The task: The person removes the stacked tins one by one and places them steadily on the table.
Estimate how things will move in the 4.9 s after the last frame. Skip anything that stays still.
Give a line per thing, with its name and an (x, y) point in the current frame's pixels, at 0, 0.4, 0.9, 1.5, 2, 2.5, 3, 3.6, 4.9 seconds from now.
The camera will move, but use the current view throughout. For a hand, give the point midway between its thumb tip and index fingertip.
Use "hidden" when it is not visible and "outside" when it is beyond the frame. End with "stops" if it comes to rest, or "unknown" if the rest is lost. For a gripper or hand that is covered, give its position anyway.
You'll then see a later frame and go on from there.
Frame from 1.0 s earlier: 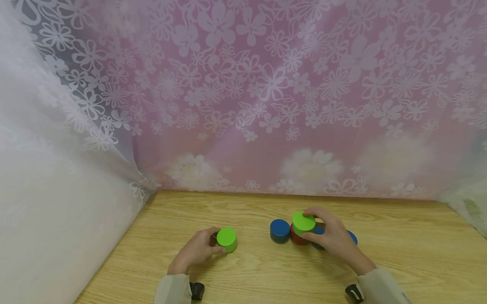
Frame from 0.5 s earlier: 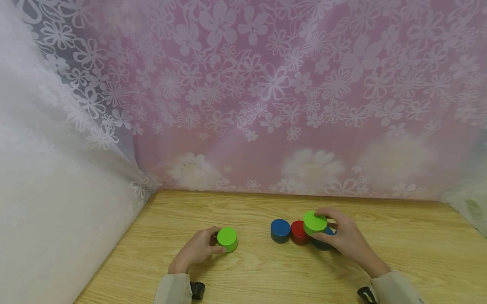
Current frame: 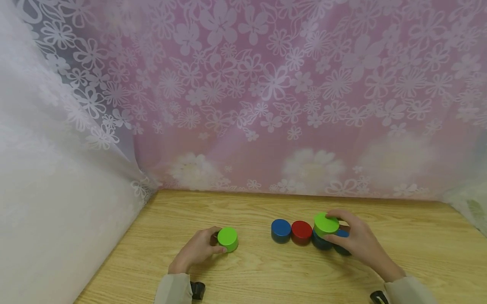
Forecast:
green round tin: (326, 225) (338, 226) (347, 229) (360, 231) (371, 234) (373, 242) (371, 247) stops
green round tin: (228, 239) (228, 239) (227, 239) (228, 240) (228, 239) (228, 239) (227, 239) (228, 239) (258, 230)
left hand: (233, 241) (233, 241) (233, 241) (233, 241) (233, 241) (233, 241) (233, 241) (230, 241) (256, 233)
right hand: (328, 225) (340, 227) (348, 228) (361, 231) (372, 235) (374, 242) (374, 250) (375, 226) (380, 226)

